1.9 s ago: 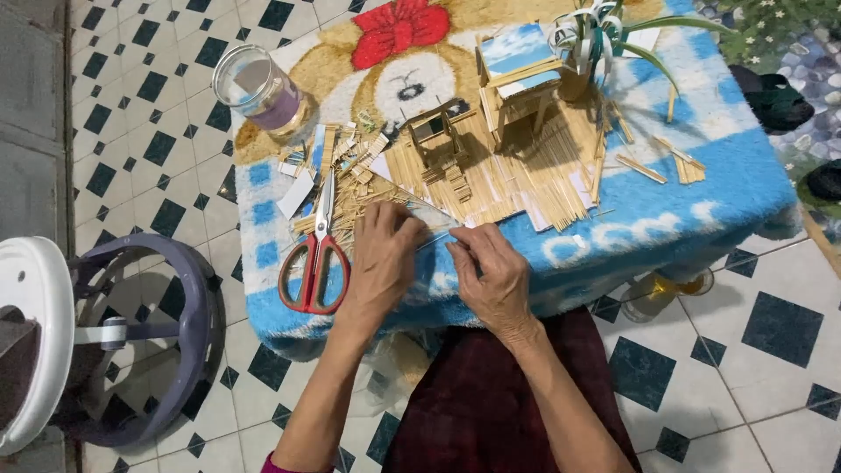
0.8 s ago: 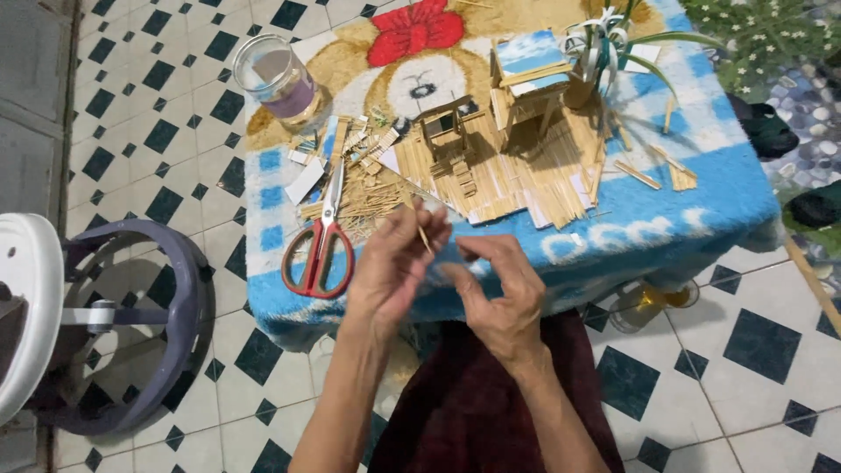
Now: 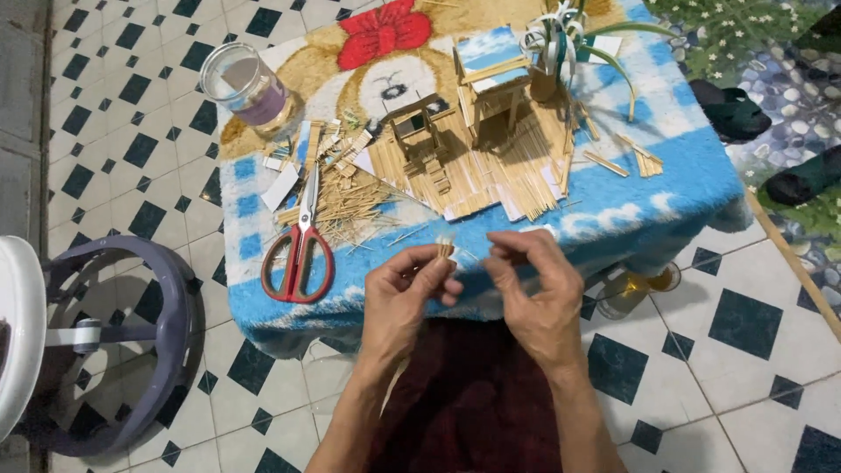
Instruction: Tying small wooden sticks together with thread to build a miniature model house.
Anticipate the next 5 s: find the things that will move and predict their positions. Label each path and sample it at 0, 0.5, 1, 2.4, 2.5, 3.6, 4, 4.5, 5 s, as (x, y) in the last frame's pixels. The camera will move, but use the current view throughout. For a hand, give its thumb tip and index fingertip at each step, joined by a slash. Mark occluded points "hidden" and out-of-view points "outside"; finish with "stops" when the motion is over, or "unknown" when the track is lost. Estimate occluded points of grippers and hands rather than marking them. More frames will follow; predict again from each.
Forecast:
small bunch of thin wooden sticks: (445, 252) (474, 271) (448, 249) (460, 226) (461, 227) (459, 226) (493, 251) (485, 248) (479, 245)
thin wooden stick: hidden hidden (468, 267) (567, 194) (568, 195) (568, 203) hidden hidden hidden
thin wooden stick: hidden hidden hidden hidden hidden hidden hidden (523, 245) (586, 234)
left hand: (447, 260)/(449, 252) (463, 275)/(467, 272) (448, 254)/(452, 252) (457, 231)/(464, 227) (458, 231)/(464, 226) (455, 233)/(461, 229) (485, 260)/(492, 255) unknown
right hand: (486, 253)/(488, 235) (493, 266)/(488, 262) (488, 267)/(489, 274) (574, 200)/(575, 205) (573, 200)/(575, 205) (573, 207)/(571, 202) (513, 259)/(514, 248) (515, 343)/(515, 343) (594, 265)/(594, 267)

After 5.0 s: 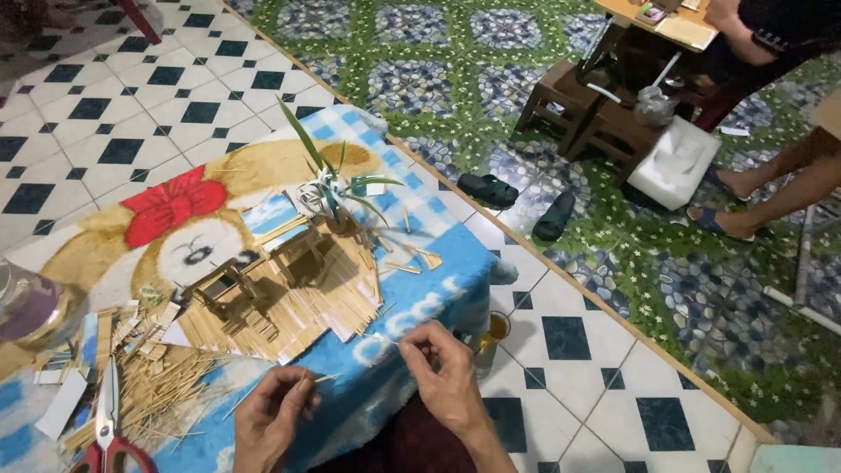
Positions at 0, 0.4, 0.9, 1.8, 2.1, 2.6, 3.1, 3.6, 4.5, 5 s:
small bunch of thin wooden sticks: (317, 381) (314, 367) (306, 368) stops
thin wooden stick: (390, 342) (311, 382) (389, 336) (384, 313) (380, 310) (379, 310) stops
left hand: (310, 385)/(314, 377) (309, 375)/(313, 367) (296, 374)/(301, 370) stops
right hand: (405, 364)/(406, 366) (344, 392)/(346, 396) (399, 348)/(400, 346) (393, 321)/(394, 325) (391, 316)/(393, 323) (389, 316)/(391, 322) (387, 314)/(386, 320) (390, 318)/(390, 319) (384, 320)/(384, 320) (382, 320)/(381, 319)

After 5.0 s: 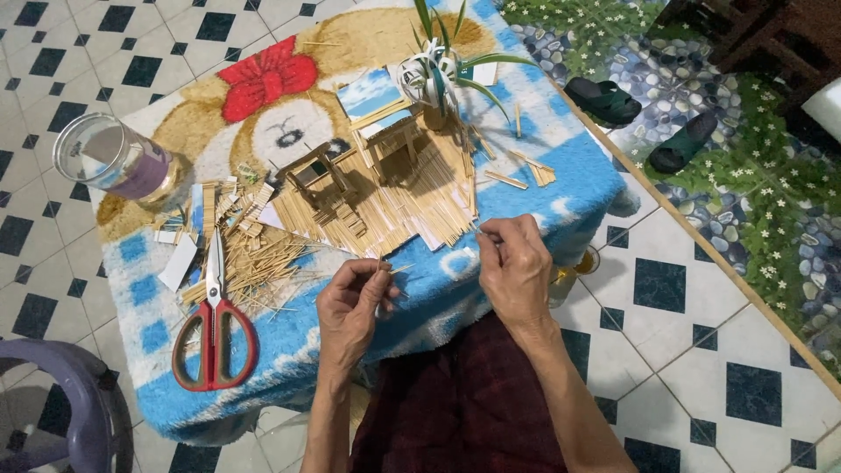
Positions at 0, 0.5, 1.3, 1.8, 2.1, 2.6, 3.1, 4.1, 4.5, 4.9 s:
small bunch of thin wooden sticks: (392, 268) (389, 273) (369, 267) stops
thin wooden stick: hidden (402, 271) (483, 251) (488, 234) (487, 234) (481, 229) (476, 227) stops
right hand: (481, 235)/(481, 233) (412, 279)/(412, 262) (494, 260)/(489, 263) (508, 248)/(507, 254) (506, 246)/(506, 252) (494, 239)/(493, 244) (483, 235)/(484, 239) (483, 237)/(482, 239) stops

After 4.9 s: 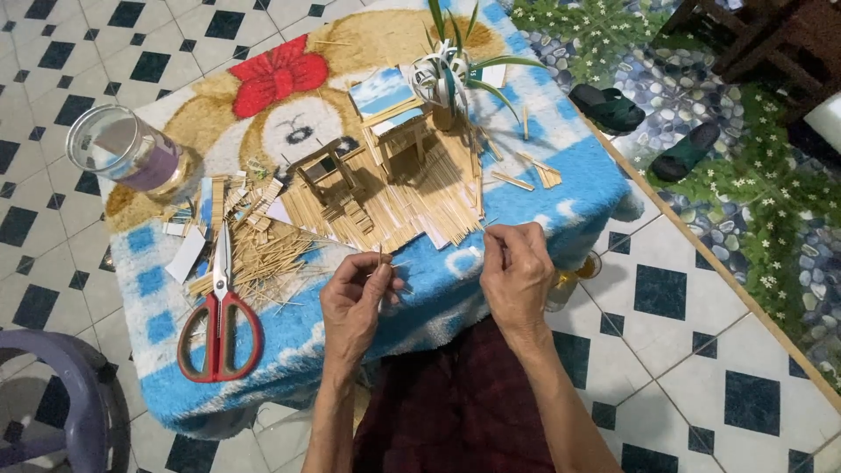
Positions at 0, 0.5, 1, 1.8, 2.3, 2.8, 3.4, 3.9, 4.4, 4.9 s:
small bunch of thin wooden sticks: (381, 256) (381, 257) (382, 259) (394, 272) (386, 261) (379, 256) (375, 262) (326, 310) (286, 331) (347, 319)
thin wooden stick: hidden hidden hidden (409, 281) (467, 256) (488, 234) (463, 257) (348, 301) hidden hidden
left hand: (385, 267)/(389, 261) (384, 268)/(388, 261) (384, 270)/(388, 264) (397, 279)/(400, 271) (386, 269)/(389, 264) (377, 264)/(386, 261) (375, 267)/(381, 256) (322, 314)/(325, 310) (289, 346)/(293, 331) (350, 325)/(356, 314)
right hand: (490, 235)/(488, 233) (490, 237)/(489, 236) (481, 248)/(478, 244) (420, 280)/(419, 284) (476, 265)/(474, 269) (503, 246)/(503, 252) (471, 266)/(469, 269) (358, 311)/(360, 308) (293, 302)/(279, 284) (376, 326)/(369, 318)

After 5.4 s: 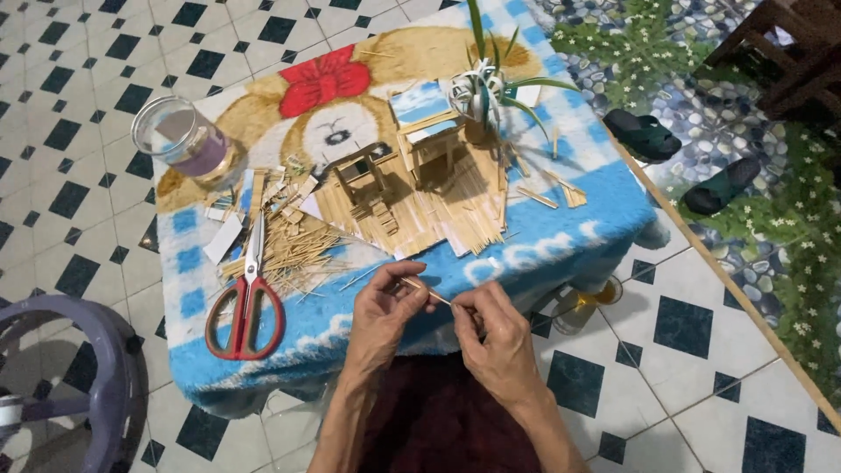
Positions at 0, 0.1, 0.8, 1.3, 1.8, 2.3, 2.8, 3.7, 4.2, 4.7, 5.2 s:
thin wooden stick: (440, 298) (444, 297) (504, 233) (501, 234) (502, 233) (512, 245) (513, 254) (525, 253) (510, 236) (508, 234) (510, 245)
left hand: (424, 295)/(422, 268) (424, 291)/(421, 265) (398, 280)/(396, 259) stops
right hand: (458, 314)/(457, 310) (465, 311)/(464, 308) (519, 244)/(518, 251) (514, 246)/(515, 251) (513, 245)/(514, 249) (532, 266)/(530, 271) (533, 276)/(532, 282) (541, 272)/(536, 276) (525, 249)/(520, 255) (523, 248)/(518, 254) (528, 267)/(528, 271)

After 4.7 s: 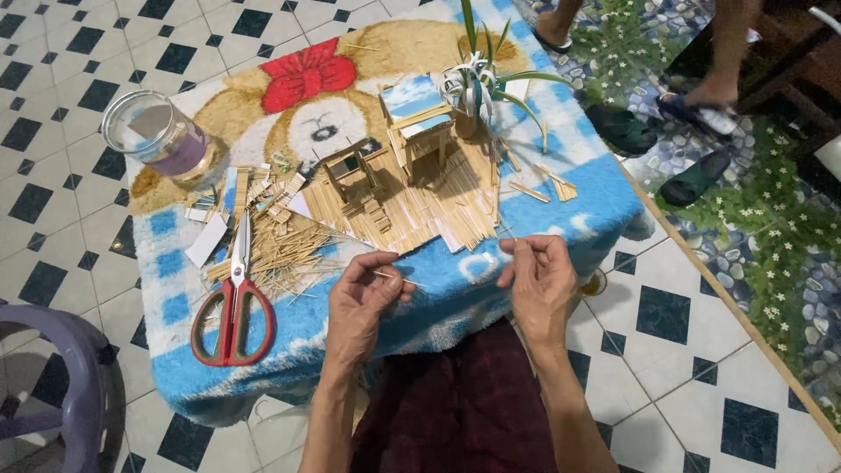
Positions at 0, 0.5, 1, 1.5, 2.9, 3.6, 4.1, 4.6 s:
thin wooden stick: (507, 230) (508, 241) (508, 247) (505, 241) (501, 237) (497, 234) hidden hidden
left hand: (398, 279)/(393, 257) (399, 280)/(394, 259) (398, 280)/(392, 258) (398, 279)/(393, 258) (399, 279)/(394, 258) (398, 281)/(394, 259) (399, 282)/(396, 267) (398, 291)/(396, 276)
right hand: (522, 243)/(516, 249) (527, 262)/(527, 265) (527, 267)/(526, 273) (522, 254)/(522, 259) (508, 247)/(508, 248) (503, 244)/(502, 245) (463, 281)/(462, 274) (416, 302)/(417, 300)

